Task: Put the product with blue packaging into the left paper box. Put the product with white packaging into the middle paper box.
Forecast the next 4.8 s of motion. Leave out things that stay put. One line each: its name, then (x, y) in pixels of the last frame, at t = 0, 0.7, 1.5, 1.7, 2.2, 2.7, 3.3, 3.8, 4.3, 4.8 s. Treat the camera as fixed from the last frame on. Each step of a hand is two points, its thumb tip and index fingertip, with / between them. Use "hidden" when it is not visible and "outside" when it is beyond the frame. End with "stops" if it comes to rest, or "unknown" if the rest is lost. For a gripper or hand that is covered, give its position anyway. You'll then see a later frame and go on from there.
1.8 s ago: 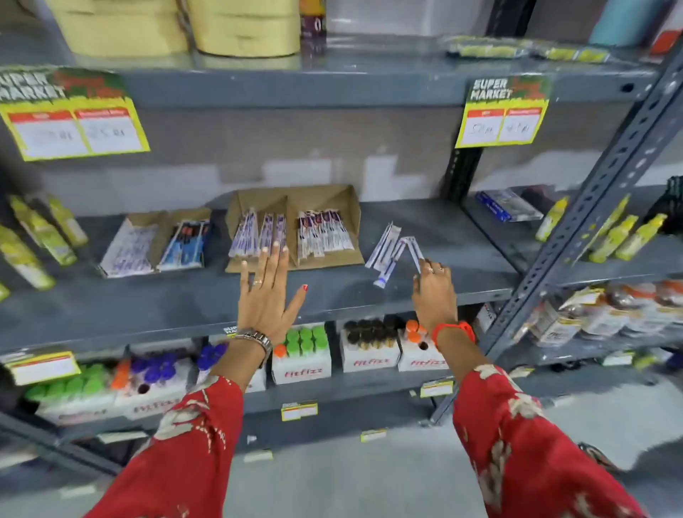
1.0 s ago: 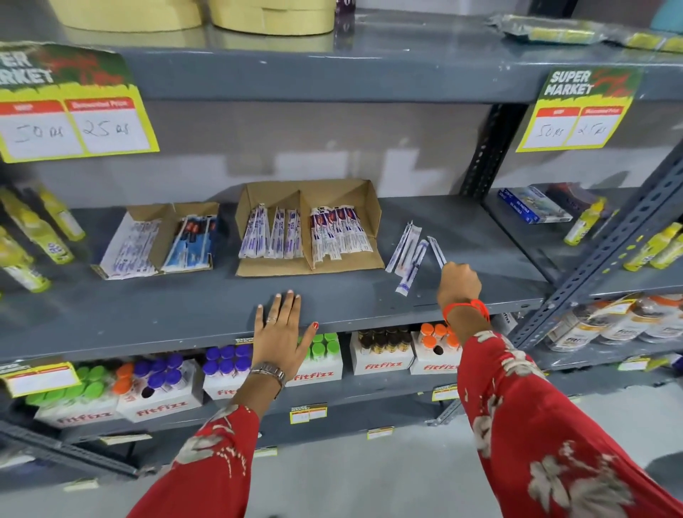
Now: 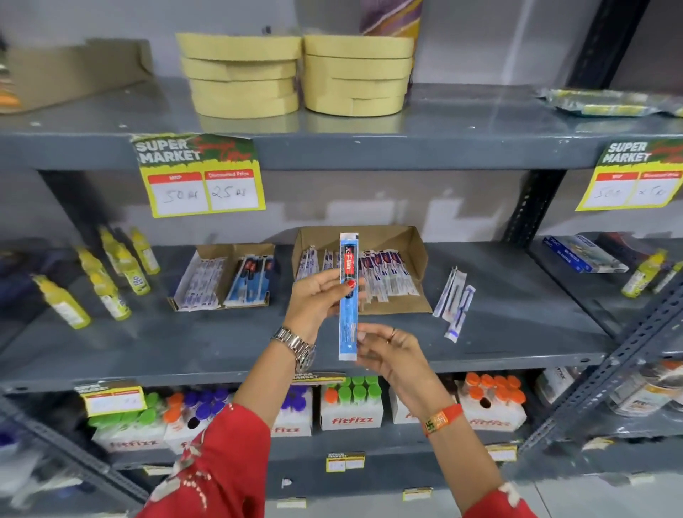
blue toothbrush pack: (348, 296) (287, 284) (249, 271) (253, 276) stops
white toothbrush pack with blue print: (460, 313) (460, 313) (460, 313) (460, 313) (460, 313) (474, 309) (458, 282) (341, 281) (306, 268) (282, 284)
left hand: (351, 287)/(354, 273) (251, 316)/(246, 297) (214, 349)/(205, 324) (214, 349)/(205, 325) (278, 340)/(271, 310) (326, 353)/(317, 325) (325, 344)/(318, 316) (338, 273)/(343, 266) (306, 253)/(313, 243) (251, 285)/(253, 278)
right hand: (356, 337)/(349, 329) (289, 321)/(291, 311) (250, 284)/(255, 276) (252, 286)/(248, 285) (406, 308)/(404, 308) (468, 327)/(478, 331) (473, 313)/(470, 315) (355, 312)/(345, 308) (311, 311)/(303, 299) (284, 322)/(284, 312)

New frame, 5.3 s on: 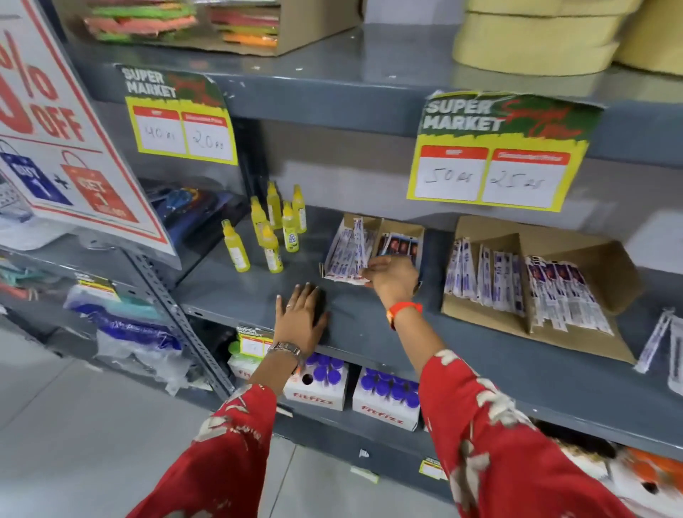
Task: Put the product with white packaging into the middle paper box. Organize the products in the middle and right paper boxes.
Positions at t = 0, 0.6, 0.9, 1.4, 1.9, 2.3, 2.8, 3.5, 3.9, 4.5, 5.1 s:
white toothbrush pack with red and purple top: (677, 355) (677, 355) (677, 355) (677, 355) (679, 343) outside (572, 316) (584, 290) (599, 306) stops
slim white and purple toothbrush pack: (653, 341) (653, 341) (653, 341) (653, 341) (653, 341) (653, 341) (653, 341) (653, 341) (653, 341) (652, 327) (668, 355)
left hand: (326, 307)/(317, 284) (324, 312)/(313, 287) (325, 312)/(312, 287) (452, 345)/(442, 309) (519, 384)/(501, 341) (521, 385)/(501, 343) (554, 289)/(552, 287) (559, 302)/(547, 284) (518, 362)/(495, 317) (518, 362)/(495, 317) (505, 339)/(494, 310)
right hand: (360, 275)/(361, 270) (361, 266)/(359, 259) (373, 260)/(363, 258) (611, 355)/(598, 342) (675, 379)/outside outside (583, 370)/(590, 366) (595, 337)/(596, 330) (606, 331)/(602, 326) (646, 342)/(647, 350) (673, 377)/(675, 387)

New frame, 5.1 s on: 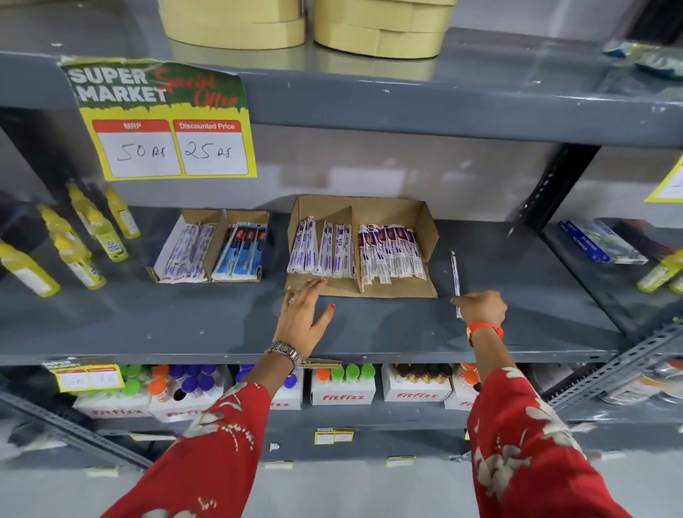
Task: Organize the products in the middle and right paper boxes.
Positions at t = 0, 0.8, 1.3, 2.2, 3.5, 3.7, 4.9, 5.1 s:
slim white and purple toothbrush pack: (456, 284) (331, 243) (316, 239) (321, 241) (317, 245) stops
left hand: (332, 302)/(325, 278) (329, 256)/(326, 235) (314, 242)/(315, 221) (294, 321)/(287, 287) (295, 322)/(290, 285) (296, 322)/(290, 286) (297, 320)/(288, 282) (319, 317)/(310, 277)
right hand: (458, 300)/(460, 308) (341, 292)/(346, 283) (325, 295)/(338, 276) (331, 269)/(326, 268) (304, 260)/(313, 262) (299, 260)/(309, 256) (341, 230)/(352, 213) (381, 264)/(392, 241)

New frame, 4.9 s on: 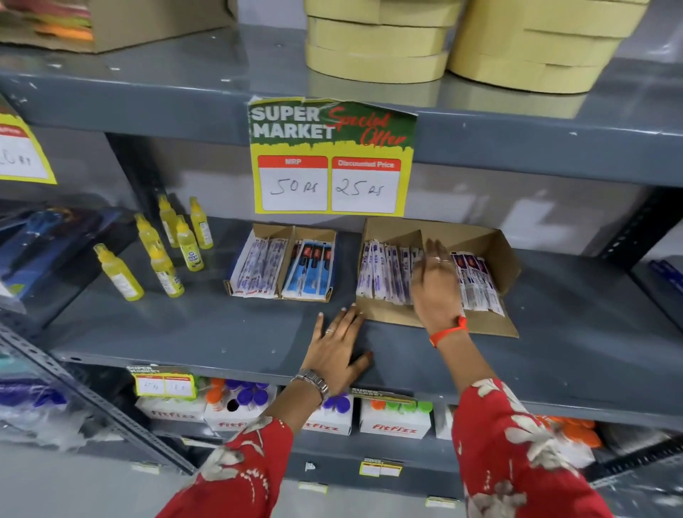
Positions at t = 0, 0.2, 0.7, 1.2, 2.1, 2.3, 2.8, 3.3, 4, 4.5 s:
left hand: (371, 349)/(361, 308) (397, 350)/(386, 305) (426, 367)/(412, 325) (427, 368)/(412, 325) (428, 370)/(413, 326) (428, 370)/(414, 323) (312, 351)/(295, 308) (243, 350)/(237, 313) (239, 351)/(238, 313) (229, 344)/(225, 308)
right hand: (422, 259)/(433, 241) (459, 297)/(471, 273) (445, 308)/(446, 291) (443, 311)/(442, 303) (468, 302)/(486, 296) (471, 302)/(491, 293) (371, 294)/(380, 272) (270, 292)/(289, 275) (263, 283)/(284, 263) (243, 295)/(258, 291)

